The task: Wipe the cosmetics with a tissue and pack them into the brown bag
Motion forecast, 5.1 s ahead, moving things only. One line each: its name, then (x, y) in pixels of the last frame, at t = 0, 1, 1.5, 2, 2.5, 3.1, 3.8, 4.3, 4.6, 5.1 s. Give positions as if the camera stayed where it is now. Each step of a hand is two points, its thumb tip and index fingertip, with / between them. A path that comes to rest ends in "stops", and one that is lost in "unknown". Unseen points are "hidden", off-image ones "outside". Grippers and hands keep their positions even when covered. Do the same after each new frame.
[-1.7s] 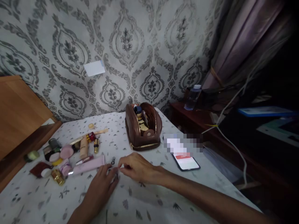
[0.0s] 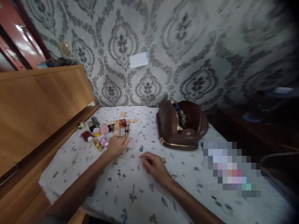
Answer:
crumpled white tissue: hidden (137, 137) (145, 148) (144, 160) (144, 158) (137, 154) (139, 157) (141, 159) (141, 148) (147, 152)
red jar with gold lid: (123, 123) (137, 136) (144, 147) (144, 147) (147, 148) (138, 155) (140, 148) (142, 152) (143, 155) (148, 151)
left hand: (128, 138)/(124, 141) (148, 137)/(138, 133) (152, 149)/(149, 145) (150, 137)/(152, 142) (148, 147)/(143, 141) (150, 138)/(152, 144) (142, 142)/(147, 147) (146, 142)/(145, 154) (146, 146)/(145, 149) (150, 156)/(149, 143)
right hand: (141, 160)/(139, 160) (155, 147)/(145, 140) (156, 150)/(149, 145) (145, 157)/(151, 144) (147, 153)/(152, 142) (144, 166)/(144, 150) (146, 159)/(147, 145) (143, 160)/(145, 144) (142, 163)/(143, 148) (147, 158)/(148, 150)

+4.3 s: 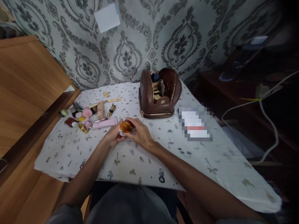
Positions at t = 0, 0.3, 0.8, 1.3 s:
crumpled white tissue: (121, 133) (120, 123) (126, 125) (122, 124)
red jar with gold lid: (127, 127) (128, 129) (133, 125) (132, 126)
left hand: (124, 117)/(126, 127) (123, 120)/(125, 123) (128, 128)/(128, 117) (127, 119)/(128, 113)
right hand: (124, 133)/(124, 119) (125, 135)/(125, 123) (127, 130)/(129, 123) (125, 132)/(126, 123)

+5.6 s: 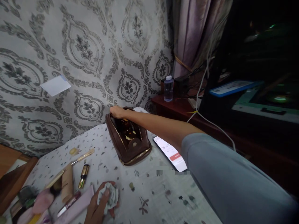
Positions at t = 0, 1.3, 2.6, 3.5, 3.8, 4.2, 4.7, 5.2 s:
crumpled white tissue: hidden (109, 195) (109, 195) (100, 200) (96, 202) (45, 195) hidden hidden
right hand: (113, 114)/(112, 115) (114, 118)/(112, 118) (116, 115)/(117, 116) (113, 129)/(114, 133) (89, 181)/(91, 184) (86, 210)/(91, 217) (90, 215)/outside (90, 214)/(90, 221)

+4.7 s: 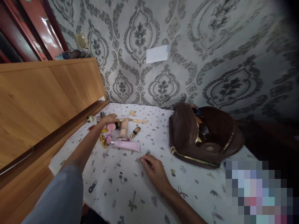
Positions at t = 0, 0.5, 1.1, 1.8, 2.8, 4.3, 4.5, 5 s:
crumpled white tissue: hidden hidden (145, 143) (137, 117) (142, 176) (126, 173) (126, 174) (123, 162)
makeup brush with cream handle: (136, 121) (136, 121) (136, 121) (138, 120) (154, 176) (142, 182) (142, 182) (144, 174)
right hand: (141, 158)/(139, 164) (143, 158)/(140, 161) (154, 165)/(151, 157) (151, 166)/(151, 159) (156, 178)/(156, 175) (152, 188)/(154, 194) (150, 189)/(152, 191) (157, 182)/(155, 188)

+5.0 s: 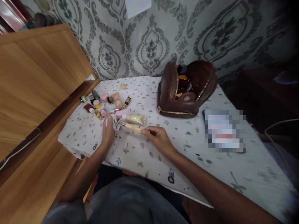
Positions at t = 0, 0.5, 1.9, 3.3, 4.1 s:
crumpled white tissue: (114, 123) (131, 126) (129, 125) (112, 124) (102, 127)
makeup brush with cream handle: (132, 128) (136, 124) (133, 123) (117, 130) (88, 131)
left hand: (111, 115)/(117, 115) (135, 116)/(135, 118) (140, 117)/(134, 120) (114, 135)/(116, 123) (101, 124)/(104, 126)
right hand: (141, 130)/(142, 136) (141, 132)/(142, 137) (139, 138)/(141, 139) (133, 133)/(132, 131) (103, 132)/(109, 140)

